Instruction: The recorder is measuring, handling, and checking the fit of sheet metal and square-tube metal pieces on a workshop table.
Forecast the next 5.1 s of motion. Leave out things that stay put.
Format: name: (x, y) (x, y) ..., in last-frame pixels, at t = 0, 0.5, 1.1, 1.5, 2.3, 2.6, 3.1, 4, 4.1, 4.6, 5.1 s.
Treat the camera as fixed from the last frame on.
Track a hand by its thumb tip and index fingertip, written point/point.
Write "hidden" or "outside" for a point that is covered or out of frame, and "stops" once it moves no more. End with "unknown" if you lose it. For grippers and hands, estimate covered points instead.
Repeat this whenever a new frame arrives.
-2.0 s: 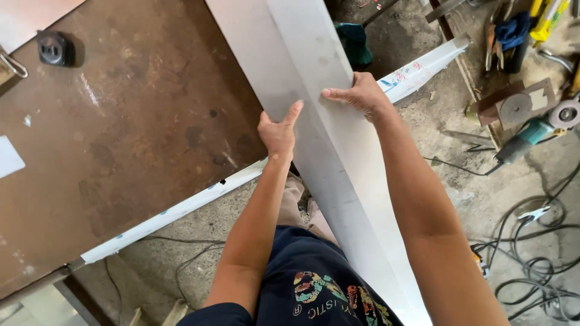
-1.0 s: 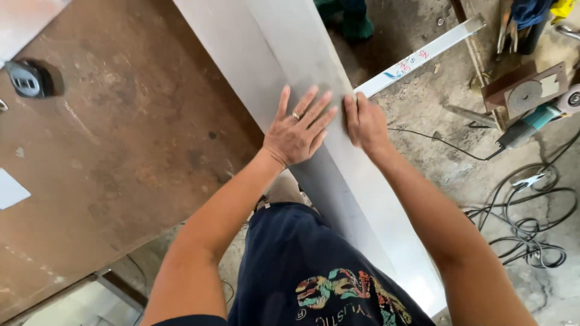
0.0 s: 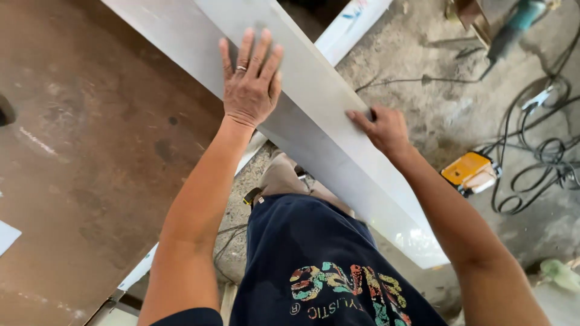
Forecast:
long bent silver sheet metal piece: (299, 104) (291, 88) (328, 129) (312, 123) (320, 121) (342, 155) (333, 142) (308, 124) (312, 122) (291, 104) (307, 121)
left hand: (282, 72)/(290, 47) (335, 131)/(343, 109) (329, 133)/(338, 112) (369, 177)/(375, 154) (368, 178)/(379, 160) (371, 201)/(334, 186) (296, 146)/(297, 142) (290, 144)/(262, 145) (272, 118)/(240, 123) (255, 99)/(229, 103) (291, 134)/(257, 136)
right hand: (350, 115)/(370, 125) (351, 97)/(353, 112) (354, 113)/(364, 121) (378, 133)/(378, 142) (388, 163)/(393, 157) (401, 185)/(405, 182) (350, 129)/(355, 128) (334, 101)/(340, 86) (327, 90)/(342, 72) (295, 77)/(314, 47) (335, 124)/(359, 92)

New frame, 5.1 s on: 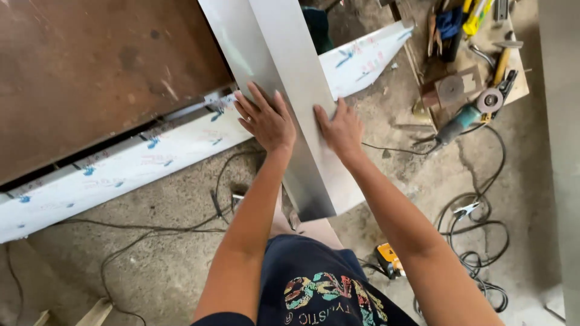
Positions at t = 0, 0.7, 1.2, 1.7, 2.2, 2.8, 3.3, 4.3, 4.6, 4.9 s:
long bent silver sheet metal piece: (295, 95) (305, 119) (293, 114) (280, 67) (258, 10) (270, 27) (279, 36) (277, 55) (285, 84) (302, 101)
left hand: (277, 95)/(246, 85) (303, 139)/(274, 122) (300, 146)/(274, 129) (306, 57)/(302, 38) (292, 54)/(297, 37) (293, 62)/(300, 48) outside (309, 94)/(316, 69) (314, 122)/(319, 95) (286, 98)/(253, 95)
right hand: (317, 110)/(345, 97) (335, 128)/(335, 143) (334, 140)/(338, 152) (315, 55)/(323, 60) (313, 58)/(313, 75) (332, 99)/(334, 113) (365, 171)/(366, 175) (340, 153)/(348, 164) (345, 171)/(350, 189) (356, 175)/(360, 186)

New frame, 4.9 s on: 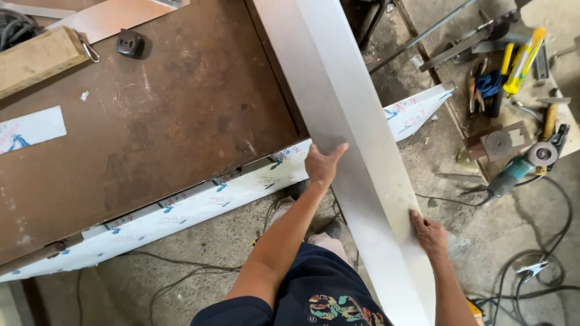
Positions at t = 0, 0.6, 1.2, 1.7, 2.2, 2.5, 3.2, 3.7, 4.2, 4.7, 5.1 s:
long bent silver sheet metal piece: (355, 145) (382, 147) (395, 199) (361, 181) (348, 146) (334, 128) (334, 142) (336, 128) (333, 100) (322, 86) (327, 84)
left hand: (347, 144)/(313, 143) (364, 127)/(355, 137) (361, 115)/(343, 113) (310, 112)/(304, 122) (309, 96)/(301, 108) (301, 103)/(295, 118) (277, 60)/(274, 76) (330, 95)/(332, 78) (341, 101)/(347, 85) (339, 101)/(345, 87) (323, 61)/(332, 51)
right hand: (412, 211)/(415, 222) (426, 194)/(418, 208) (423, 194)/(414, 207) (386, 178)/(393, 199) (387, 172)/(390, 188) (394, 189)/(401, 205) (362, 129)/(369, 148) (353, 98)/(365, 82) (355, 88)/(356, 97) (351, 99)/(350, 109) (356, 78)/(359, 89)

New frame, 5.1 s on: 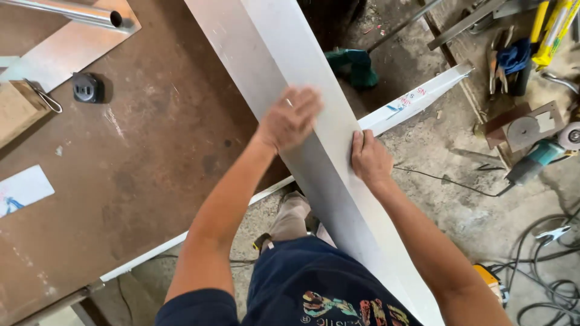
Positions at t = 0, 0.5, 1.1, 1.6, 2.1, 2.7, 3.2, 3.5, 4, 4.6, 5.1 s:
long bent silver sheet metal piece: (322, 145) (301, 111) (275, 76) (299, 83) (284, 73) (323, 146) (333, 164) (316, 140) (326, 139) (288, 60) (315, 104)
left hand: (315, 124)/(325, 110) (301, 97)/(306, 69) (300, 102)/(305, 77) (292, 57)/(296, 19) (291, 65)/(293, 38) (324, 117)/(321, 81) (347, 170)/(355, 145) (349, 181)/(354, 157) (331, 126)/(337, 98) (319, 89)/(326, 72) (316, 82)/(326, 68)
right hand: (356, 133)/(360, 137) (318, 64)/(323, 74) (322, 76)/(325, 90) (308, 11)/(310, 31) (308, 44)/(314, 74) (359, 130)/(359, 144) (353, 126)/(355, 152) (355, 137)/(356, 158) (355, 105)/(362, 108) (330, 70)/(336, 88) (334, 77)/(352, 77)

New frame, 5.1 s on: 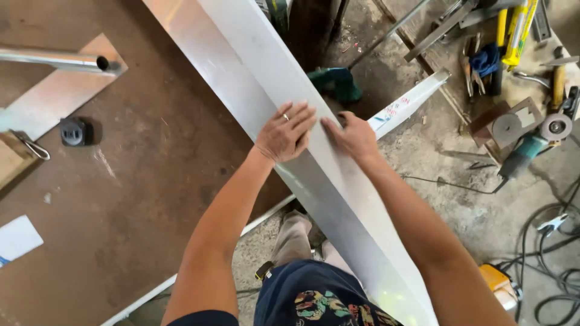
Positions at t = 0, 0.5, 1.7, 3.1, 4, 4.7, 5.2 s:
long bent silver sheet metal piece: (308, 149) (338, 194) (317, 164) (302, 148) (303, 126) (308, 132) (311, 141)
left hand: (306, 130)/(314, 116) (325, 158)/(327, 142) (329, 176)/(338, 159) (321, 167)/(328, 149) (296, 87)/(296, 61) (338, 142)/(336, 117) (310, 117)/(307, 95)
right hand: (324, 121)/(341, 115) (364, 183)/(382, 198) (342, 147)/(358, 156) (336, 137)/(343, 151) (441, 252)/(437, 244) (369, 170)/(378, 182) (397, 209)/(405, 220)

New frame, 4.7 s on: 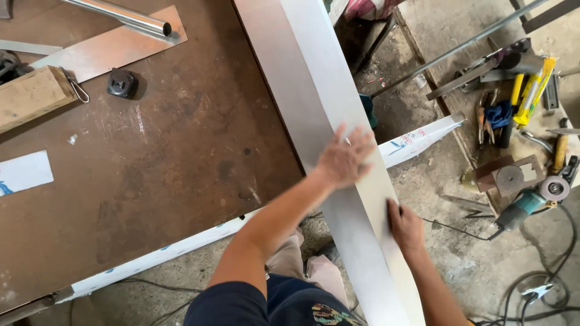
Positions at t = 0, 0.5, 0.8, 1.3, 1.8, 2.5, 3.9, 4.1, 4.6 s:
long bent silver sheet metal piece: (340, 154) (341, 163) (347, 167) (353, 197) (346, 184) (335, 152) (305, 82) (297, 66) (304, 66)
left hand: (371, 167)/(372, 145) (350, 139)/(350, 119) (349, 119)/(355, 101) (348, 125)/(353, 107) (343, 125)/(347, 108) (332, 136)/(338, 110) (311, 83)/(318, 58) (312, 84)/(318, 58) (317, 83)/(321, 54)
right hand: (390, 203)/(395, 218) (410, 248)/(415, 262) (411, 239)/(411, 251) (409, 241)/(414, 254) (355, 138)/(367, 155) (351, 109)/(353, 112) (338, 70)/(337, 78) (339, 76)/(340, 88) (331, 51)/(344, 40)

